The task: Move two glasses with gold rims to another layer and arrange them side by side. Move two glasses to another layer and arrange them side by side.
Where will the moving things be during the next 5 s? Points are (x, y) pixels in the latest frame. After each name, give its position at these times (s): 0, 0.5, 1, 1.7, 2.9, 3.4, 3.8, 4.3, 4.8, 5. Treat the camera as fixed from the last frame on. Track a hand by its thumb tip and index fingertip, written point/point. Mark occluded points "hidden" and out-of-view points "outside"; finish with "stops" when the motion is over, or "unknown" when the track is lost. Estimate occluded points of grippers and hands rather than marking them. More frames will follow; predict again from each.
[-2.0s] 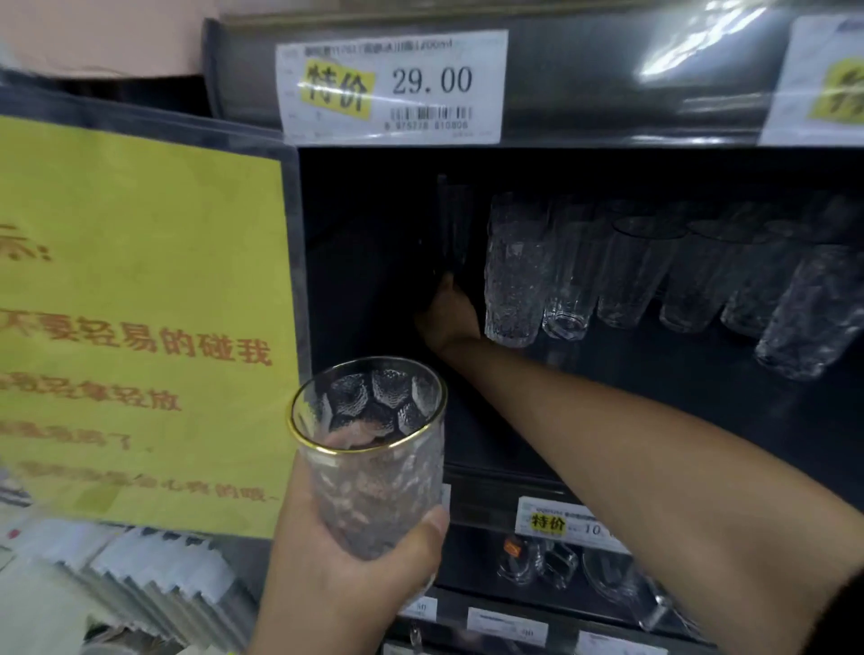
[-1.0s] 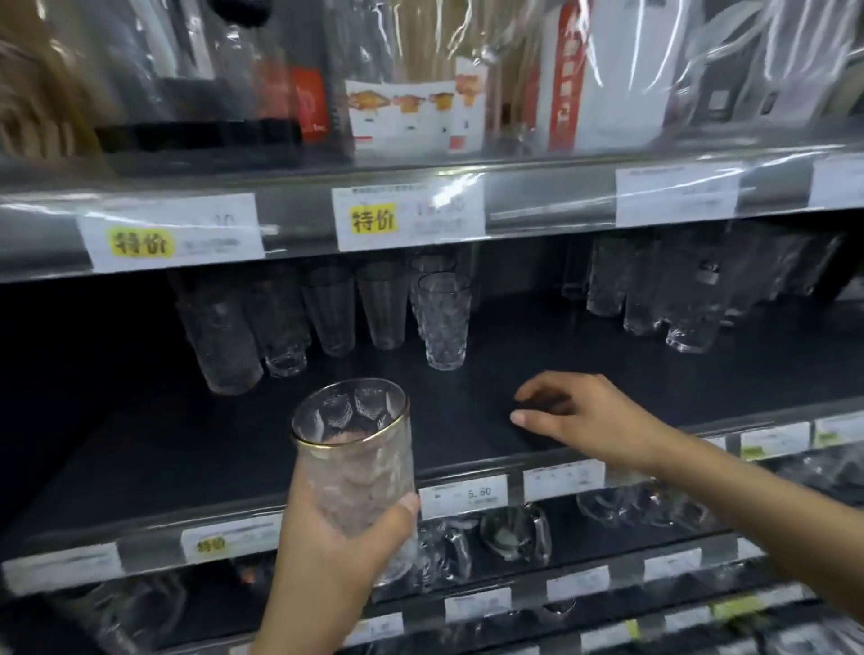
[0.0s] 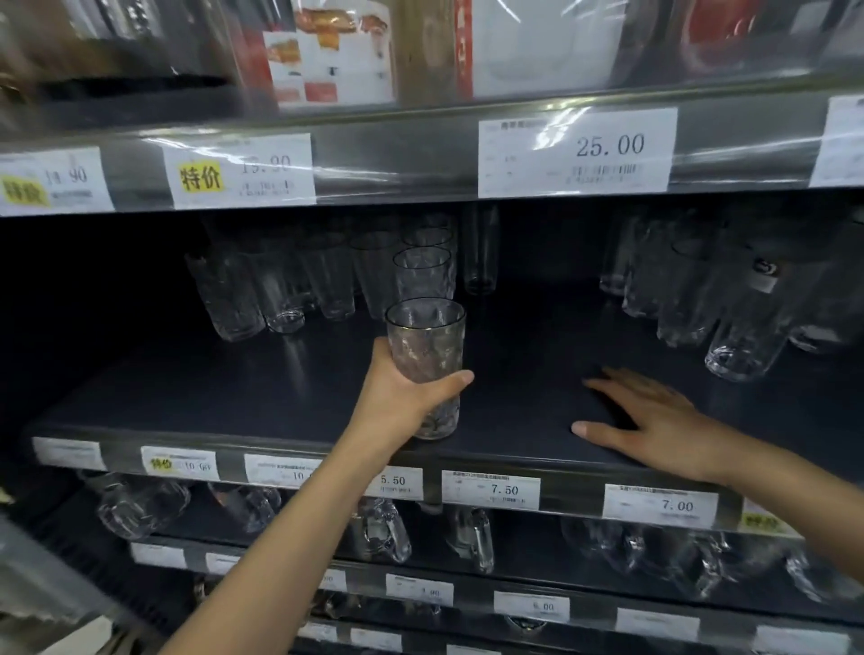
gold-rimmed honeycomb glass: (428, 365) (419, 342) (418, 333) stops
left hand: (473, 375)/(422, 339) (448, 364)/(416, 322) (441, 359)/(405, 327) (440, 352)/(416, 327) (439, 352)/(415, 329) (438, 353)/(410, 331) (474, 357)/(438, 393) (781, 358)/(730, 343) (822, 341)/(728, 315) (807, 332)/(720, 313)
right hand: (576, 425)/(579, 376) (577, 429)/(578, 379) (572, 424)/(576, 378) (573, 424)/(575, 379) (581, 431)/(577, 377) (572, 424)/(576, 377) (673, 392)/(666, 391) outside outside (832, 314)/(845, 295)

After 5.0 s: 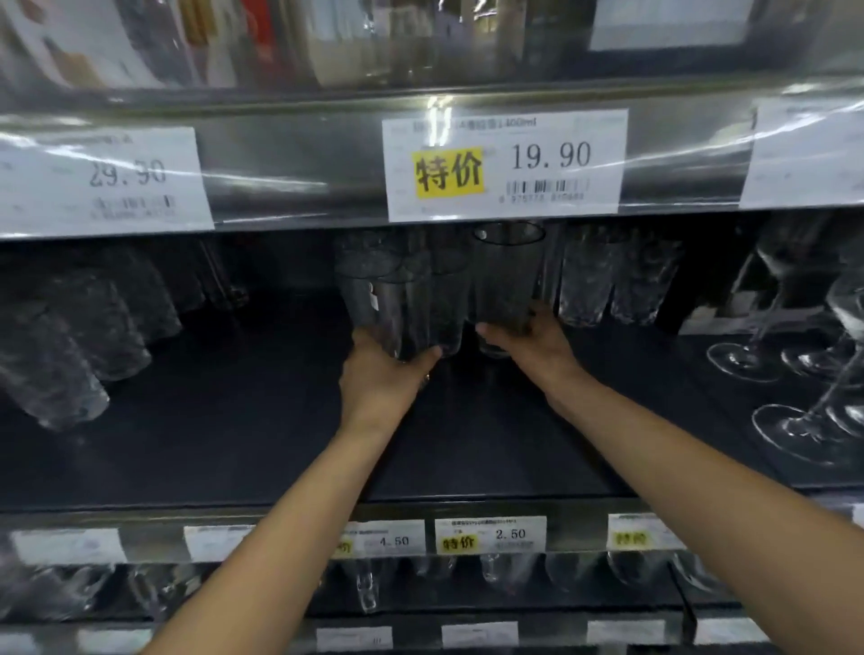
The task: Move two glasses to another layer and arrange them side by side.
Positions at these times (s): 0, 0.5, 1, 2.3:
plain glass with sticker: (401, 321) (392, 336) (198, 406) outside
tall gold-rimmed glass: (505, 288) (520, 302) (449, 363) outside
left hand: (439, 345)/(384, 327) (429, 368)/(387, 341) (265, 434)/(213, 394) outside
right hand: (477, 324)/(512, 301) (477, 341)/(507, 308) (399, 431)/(413, 380) outside

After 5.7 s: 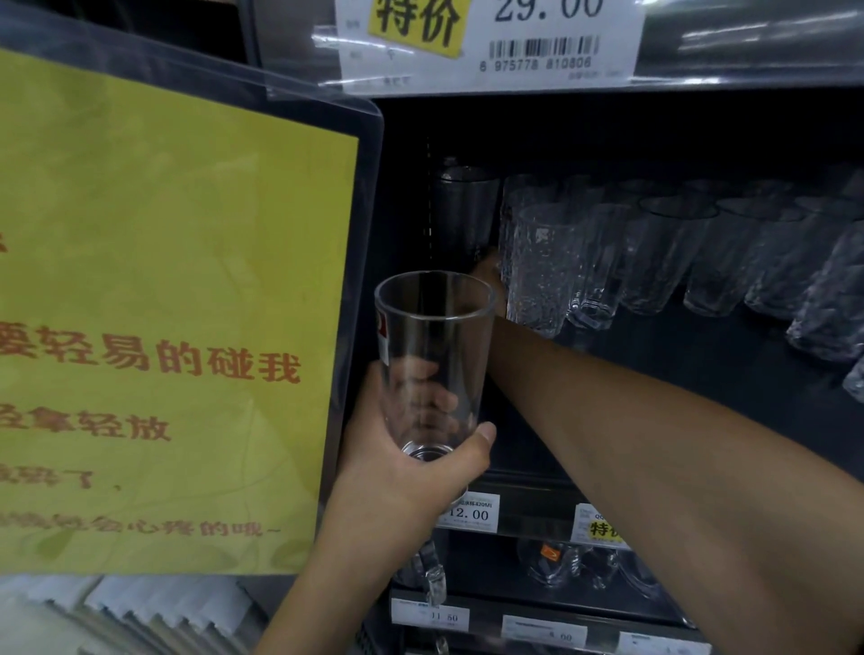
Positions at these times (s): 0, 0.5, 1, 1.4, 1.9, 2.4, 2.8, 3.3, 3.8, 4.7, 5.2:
plain glass with sticker: (433, 374) (435, 374) (435, 373) (478, 394) outside outside outside outside outside outside (853, 245)
left hand: (504, 434)/(460, 380) (494, 428)/(453, 376) (490, 420)/(447, 373) (549, 443)/(499, 387) outside outside outside outside outside outside/(824, 271) outside/(812, 279)

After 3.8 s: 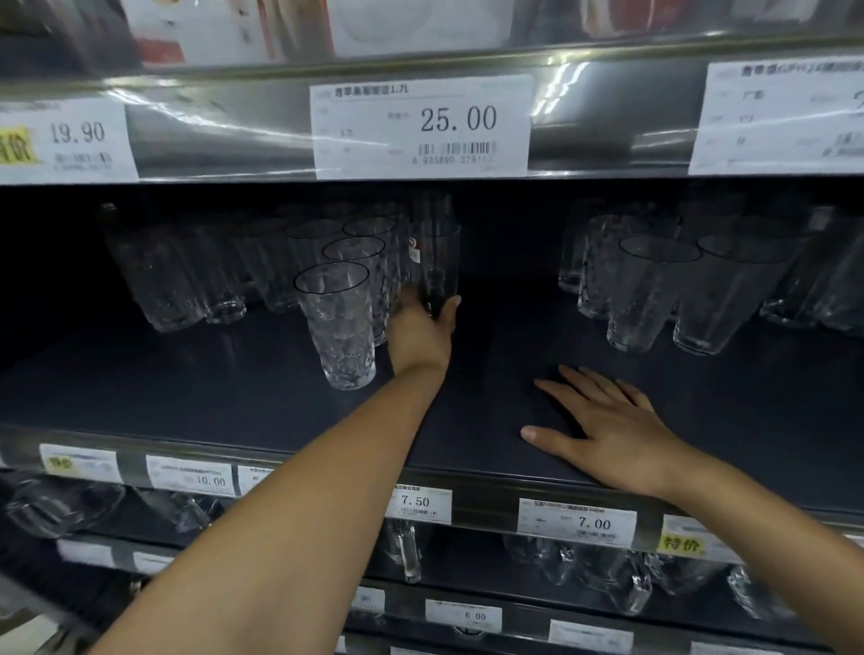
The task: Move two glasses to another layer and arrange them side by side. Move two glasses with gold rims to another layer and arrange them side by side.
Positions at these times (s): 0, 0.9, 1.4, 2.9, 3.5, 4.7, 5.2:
plain glass with sticker: (435, 267) (429, 256) (429, 255) (429, 248) (429, 253) (430, 261) (430, 261)
left hand: (454, 296)/(418, 297) (441, 287)/(398, 276) (443, 283)/(403, 283) (442, 280)/(407, 284) (445, 296)/(414, 297) (690, 356)/(630, 328) (688, 308)/(622, 283)
right hand: (528, 426)/(531, 374) (528, 428)/(529, 373) (526, 427)/(527, 372) (527, 428)/(528, 374) (524, 426)/(531, 373) (758, 369)/(785, 361) (713, 319)/(728, 301)

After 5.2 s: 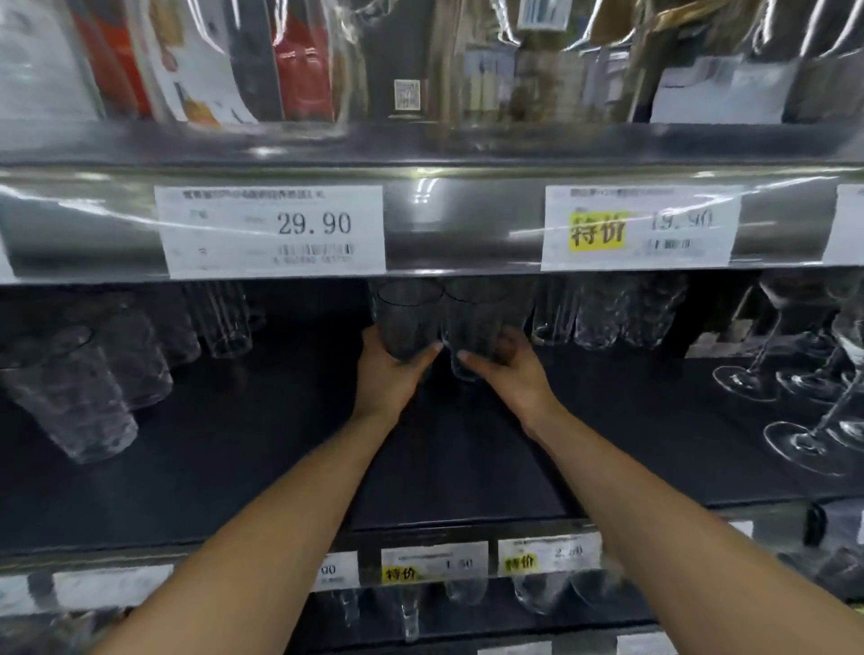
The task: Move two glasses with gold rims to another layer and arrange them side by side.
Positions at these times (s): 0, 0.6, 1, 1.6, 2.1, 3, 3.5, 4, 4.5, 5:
gold-rimmed hammered glass: (409, 325) (404, 332) (382, 368) (86, 507) outside outside outside outside outside outside
gold-rimmed hammered glass: (475, 327) (478, 334) (489, 358) (269, 469) outside outside outside outside (14, 371) (28, 363)
left hand: (441, 343)/(396, 322) (435, 351)/(396, 330) (413, 391)/(395, 367) (146, 542)/(105, 471) outside outside outside outside outside outside
right hand: (455, 353)/(486, 331) (450, 362)/(468, 337) (460, 390)/(471, 360) (224, 566)/(241, 460) outside outside outside outside outside/(54, 382) outside/(79, 372)

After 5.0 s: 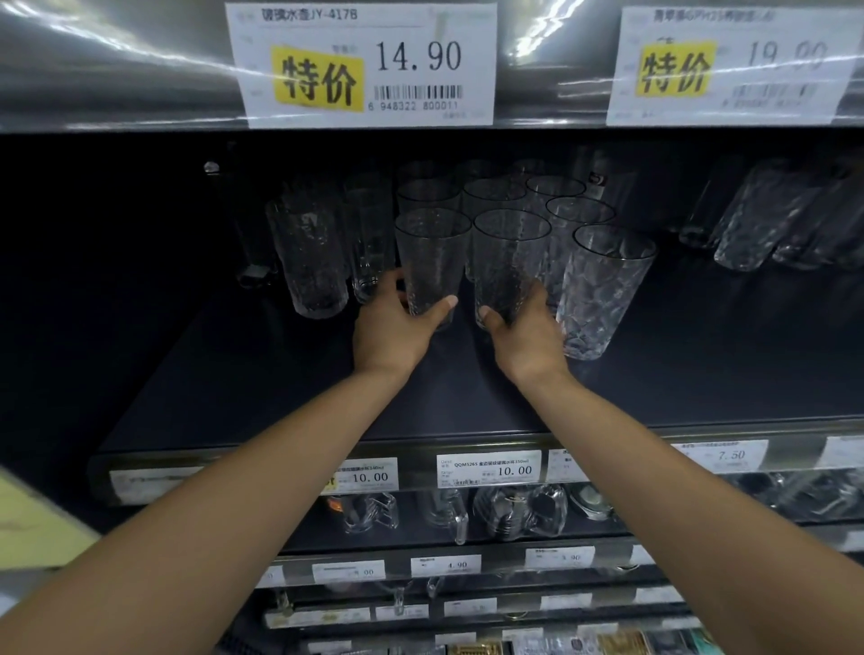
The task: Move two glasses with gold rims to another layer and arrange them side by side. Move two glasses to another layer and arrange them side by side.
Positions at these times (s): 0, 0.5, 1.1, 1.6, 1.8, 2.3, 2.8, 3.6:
left hand: (453, 293)/(411, 269) (452, 288)/(411, 266) (452, 290)/(411, 266) (450, 296)/(412, 276) (449, 295)/(413, 274) (447, 295)/(417, 280) (435, 340)/(426, 322) outside
right hand: (487, 305)/(532, 278) (487, 302)/(531, 276) (487, 298)/(537, 269) (484, 300)/(528, 277) (485, 298)/(528, 277) (483, 296)/(525, 276) (495, 316)/(508, 314) outside

